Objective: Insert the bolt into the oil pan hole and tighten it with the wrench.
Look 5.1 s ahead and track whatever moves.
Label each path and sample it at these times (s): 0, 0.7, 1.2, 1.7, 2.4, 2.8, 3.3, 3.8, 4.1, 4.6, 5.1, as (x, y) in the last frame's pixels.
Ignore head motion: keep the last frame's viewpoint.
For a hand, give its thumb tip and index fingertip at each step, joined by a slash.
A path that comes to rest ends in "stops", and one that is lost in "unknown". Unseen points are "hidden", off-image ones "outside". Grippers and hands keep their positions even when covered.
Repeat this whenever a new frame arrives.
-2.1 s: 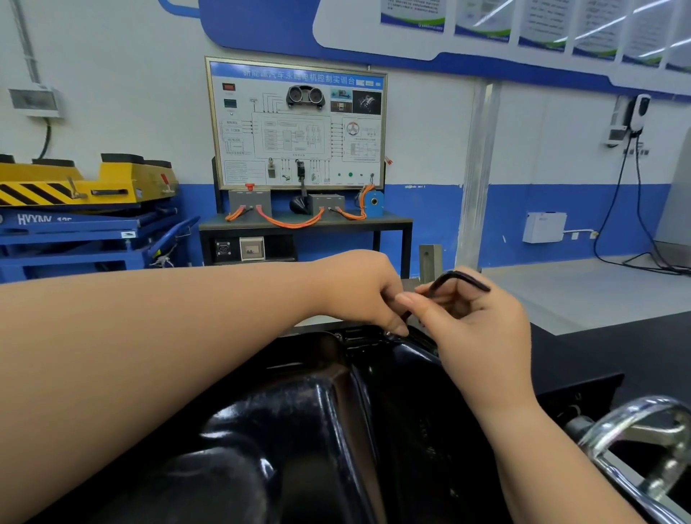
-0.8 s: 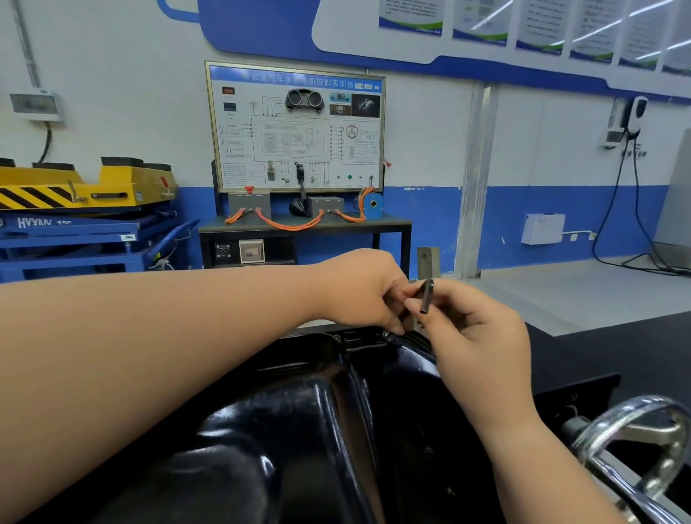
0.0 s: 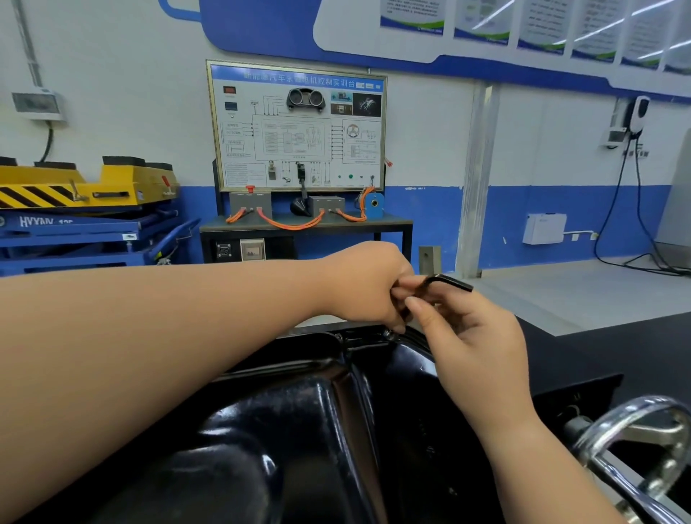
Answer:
black L-shaped hex wrench: (421, 288) (424, 284) (429, 291) (431, 295) (423, 294) (427, 297) (433, 302) (424, 293) (432, 297) (423, 294) (426, 298)
left hand: (408, 321)/(397, 310) (410, 320)/(398, 311) (423, 333)/(402, 307) (415, 324)/(411, 320) (413, 325)/(404, 313) (419, 330)/(398, 313) (417, 331)/(410, 316) (411, 321)/(393, 308) (418, 332)/(410, 317) (409, 325)/(396, 313) (410, 325)/(391, 311)
right hand: (405, 298)/(393, 285) (410, 297)/(403, 271) (404, 296)/(423, 298) (406, 301)/(410, 297) (412, 304)/(404, 279) (402, 305)/(421, 307) (406, 308)/(414, 301) (410, 303)/(401, 278) (399, 304)/(418, 310) (411, 303)/(401, 291) (402, 305)/(394, 289)

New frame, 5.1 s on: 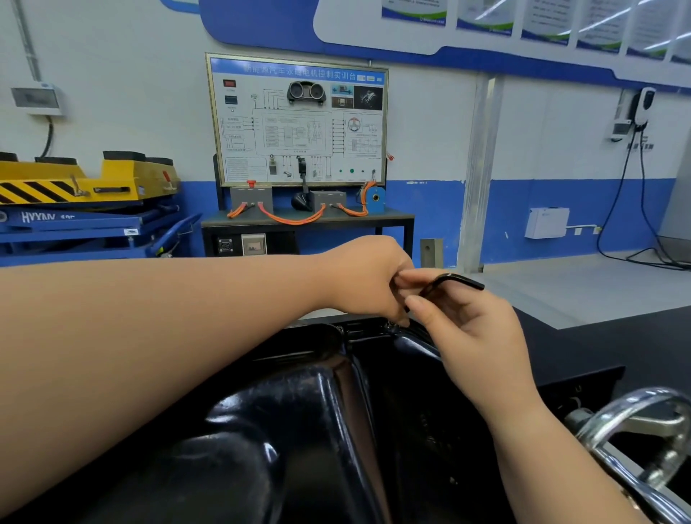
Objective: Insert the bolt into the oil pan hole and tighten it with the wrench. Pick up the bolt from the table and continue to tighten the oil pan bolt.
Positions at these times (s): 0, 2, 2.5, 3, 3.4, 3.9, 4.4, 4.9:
black L-shaped hex wrench: (428, 290) hidden hidden hidden (610, 327) outside outside outside
right hand: (403, 297)/(396, 280) (424, 295)/(439, 332) (412, 300)/(409, 320) (408, 293)/(429, 333) (600, 282)/(568, 302) outside outside outside

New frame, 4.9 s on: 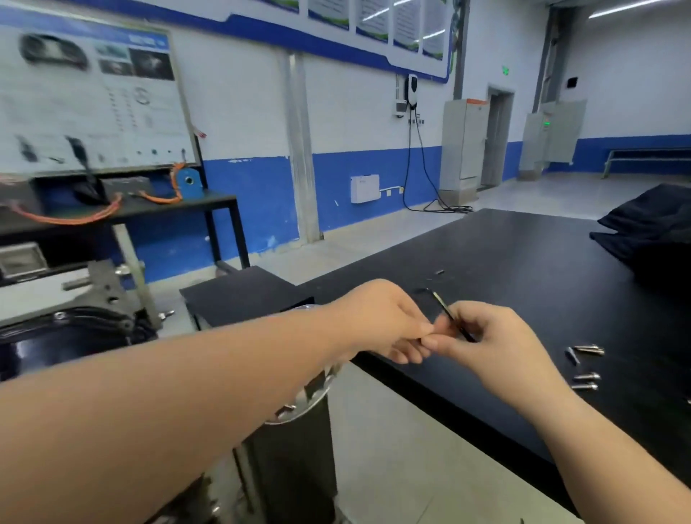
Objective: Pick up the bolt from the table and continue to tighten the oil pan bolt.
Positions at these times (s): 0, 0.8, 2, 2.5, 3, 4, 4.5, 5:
black L-shaped hex wrench: (451, 316) (121, 246) (141, 274) (129, 282) (117, 292) (122, 299) (118, 293) (121, 292)
silver socket-head bolt: (422, 340) (104, 293) (112, 320) (118, 322) (119, 322) (119, 323) (110, 325) (106, 323)
left hand: (430, 327)/(433, 344) (106, 311)/(99, 296) (122, 317)/(91, 306) (124, 318)/(115, 310) (118, 321)/(118, 313) (127, 318)/(121, 315) (117, 314)/(124, 315) (112, 315)/(109, 316)
right hand: (421, 341)/(436, 345) (116, 234)/(87, 251) (122, 274)/(116, 285) (105, 284)/(98, 297) (103, 295)/(77, 295) (93, 302)/(83, 302) (118, 297)/(78, 292) (108, 297)/(81, 292)

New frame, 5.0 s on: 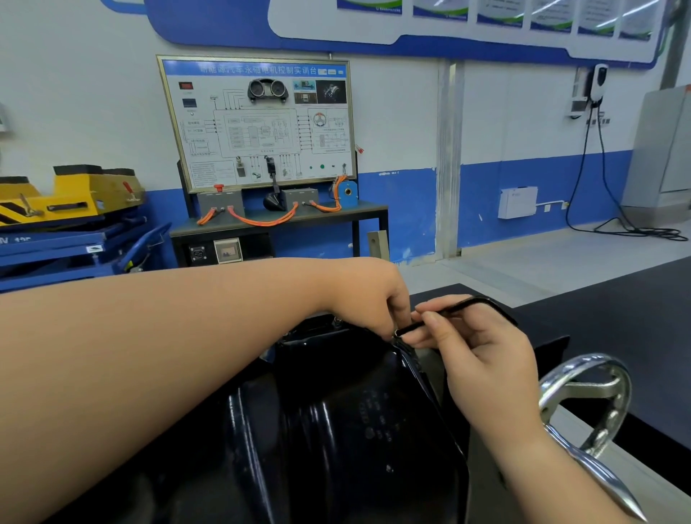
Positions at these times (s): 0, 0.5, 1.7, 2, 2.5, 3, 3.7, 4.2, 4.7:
black L-shaped hex wrench: (448, 311) (427, 307) (442, 302) (439, 304) (432, 303) stops
left hand: (396, 328)/(404, 331) (397, 326)/(387, 326) (398, 327)/(387, 329) (401, 330)/(391, 329) (399, 331)/(384, 328) (398, 329)/(386, 325) (405, 334)/(385, 327) (405, 332)/(385, 326) (405, 334)/(392, 330)
right hand: (425, 313)/(413, 306) (418, 314)/(398, 296) (418, 313)/(400, 297) (393, 314)/(405, 316) (395, 310)/(406, 314) (392, 315)/(406, 317) (413, 313)/(398, 297) (404, 312)/(396, 306) (401, 313)/(398, 312)

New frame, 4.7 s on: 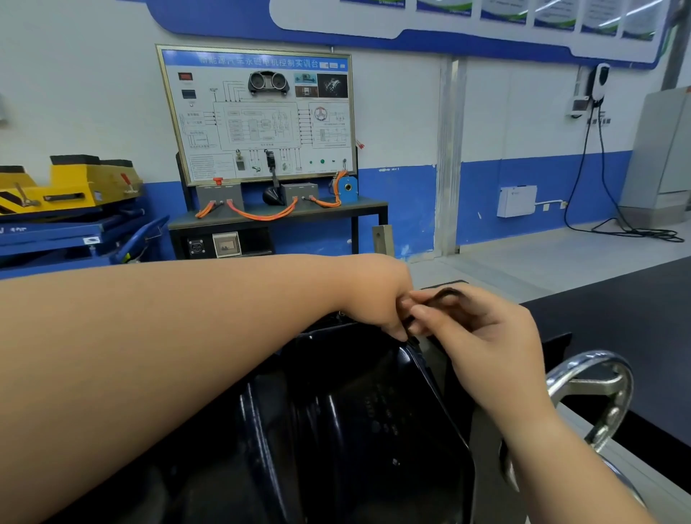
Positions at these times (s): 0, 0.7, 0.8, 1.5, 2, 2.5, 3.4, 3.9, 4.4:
left hand: (410, 329)/(397, 324) (405, 323)/(393, 316) (405, 323)/(392, 321) (410, 327)/(395, 321) (414, 328)/(394, 318) (414, 329)/(394, 321) (421, 328)/(396, 316) stops
right hand: (408, 308)/(406, 306) (399, 302)/(411, 306) (416, 301)/(401, 291) (407, 299)/(426, 312) (402, 301)/(433, 313) (401, 307)/(424, 313) (402, 298)/(412, 307) (409, 298)/(400, 292) (408, 303)/(411, 303)

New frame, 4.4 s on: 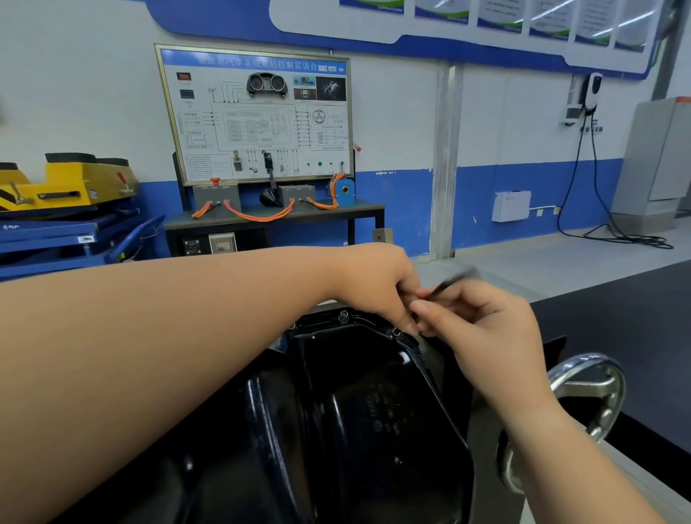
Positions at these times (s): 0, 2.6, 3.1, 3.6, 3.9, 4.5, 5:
black L-shaped hex wrench: (435, 292) (427, 306) outside outside outside outside outside
left hand: (422, 325)/(406, 319) (425, 289)/(409, 295) outside outside outside outside outside
right hand: (410, 305)/(414, 305) (408, 304)/(416, 316) outside outside outside outside outside

